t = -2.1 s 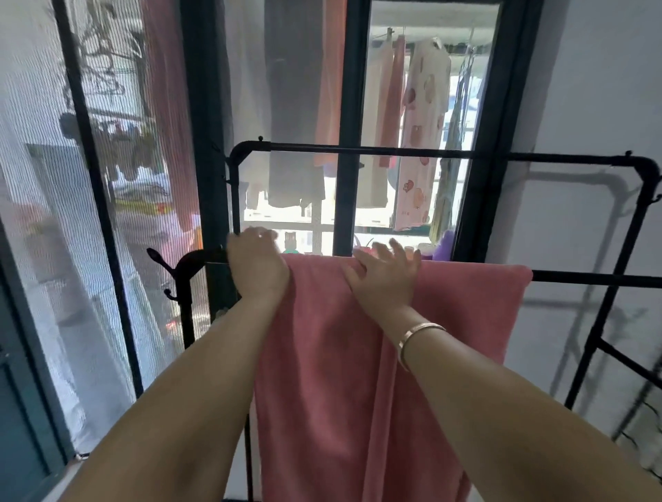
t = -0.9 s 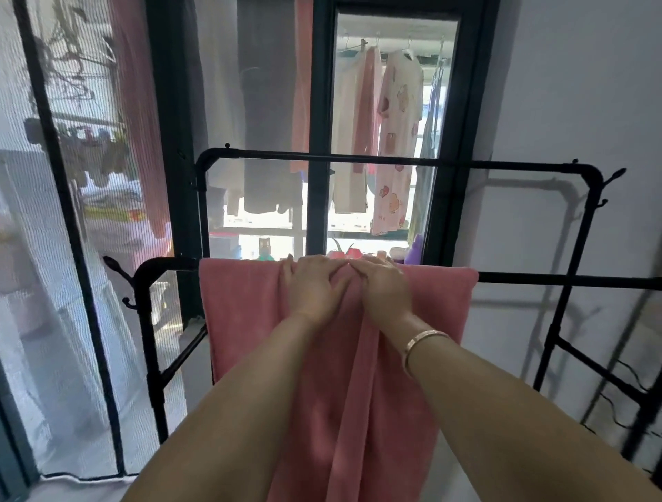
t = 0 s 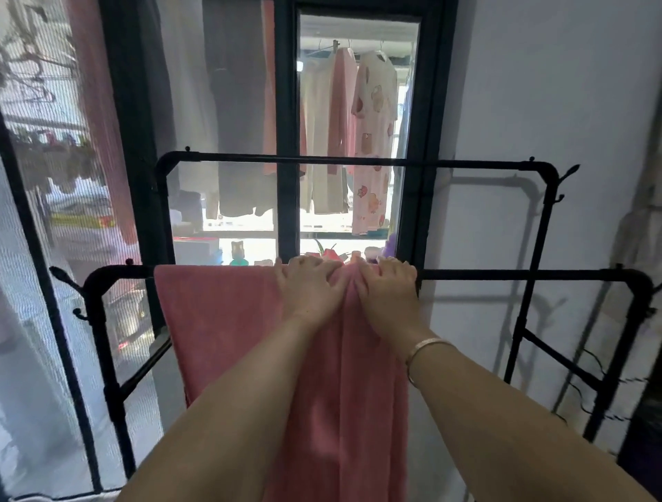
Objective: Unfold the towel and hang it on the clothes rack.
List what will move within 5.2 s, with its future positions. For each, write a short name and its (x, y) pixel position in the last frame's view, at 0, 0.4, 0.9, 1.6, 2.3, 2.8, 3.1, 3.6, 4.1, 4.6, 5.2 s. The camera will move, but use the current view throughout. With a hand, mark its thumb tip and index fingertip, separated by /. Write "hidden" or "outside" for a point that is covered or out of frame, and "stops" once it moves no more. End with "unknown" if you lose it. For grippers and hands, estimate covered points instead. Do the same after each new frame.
pink towel: (295, 373) (292, 372) (301, 370) (318, 367) (332, 372) (338, 378) (343, 376) (346, 375) (337, 377) (363, 382) (381, 380)
left hand: (344, 266)/(343, 265) (332, 257)/(338, 267) (305, 261)/(315, 260) (399, 266)/(401, 265) (434, 273)/(436, 266) (424, 271)/(426, 267) (429, 270)/(428, 266) (425, 275)/(416, 256) (422, 269)/(425, 267) (461, 281)/(455, 273) (456, 272)/(447, 267)
right hand: (362, 279)/(360, 260) (368, 267)/(361, 269) (435, 252)/(423, 265) (422, 282)/(417, 270) (441, 285)/(437, 262) (461, 288)/(451, 261) (485, 285)/(479, 267) (510, 281)/(500, 285) (471, 269)/(461, 266) (484, 285)/(479, 268) (506, 289)/(513, 266)

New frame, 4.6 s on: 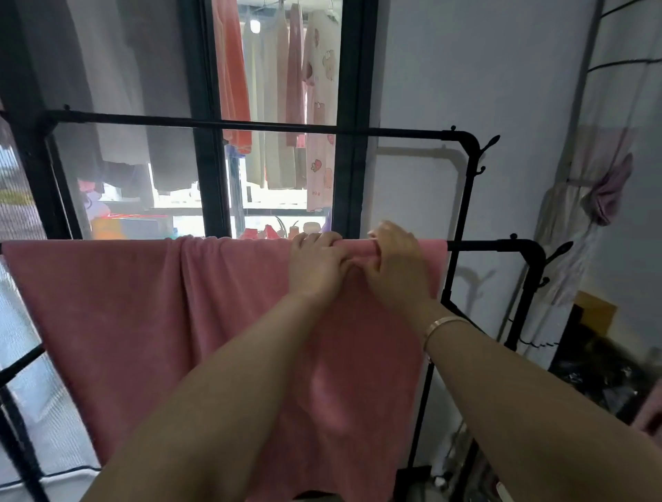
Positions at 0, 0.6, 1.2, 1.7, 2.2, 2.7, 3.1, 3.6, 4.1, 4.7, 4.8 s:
pink towel: (243, 360) (264, 357) (271, 354) (266, 357) (272, 355) (271, 358) (281, 353) (270, 356) (248, 365) (259, 368) (258, 370)
left hand: (352, 254)/(352, 246) (350, 245)/(346, 240) (375, 243)/(371, 239) (367, 244)/(359, 244) (355, 239)/(342, 241) (288, 249)/(270, 245) (216, 253)/(199, 228) (152, 248)/(142, 239) (132, 227)/(112, 260) (190, 261)/(169, 234) (183, 258)/(165, 235)
right hand: (375, 258)/(373, 240) (402, 261)/(413, 238) (432, 264)/(429, 241) (418, 261)/(415, 246) (385, 246)/(391, 244) (371, 239)/(378, 227) (324, 260)/(334, 233) (210, 260)/(222, 219) (229, 270)/(220, 237) (256, 279)/(253, 234) (268, 264)/(271, 227)

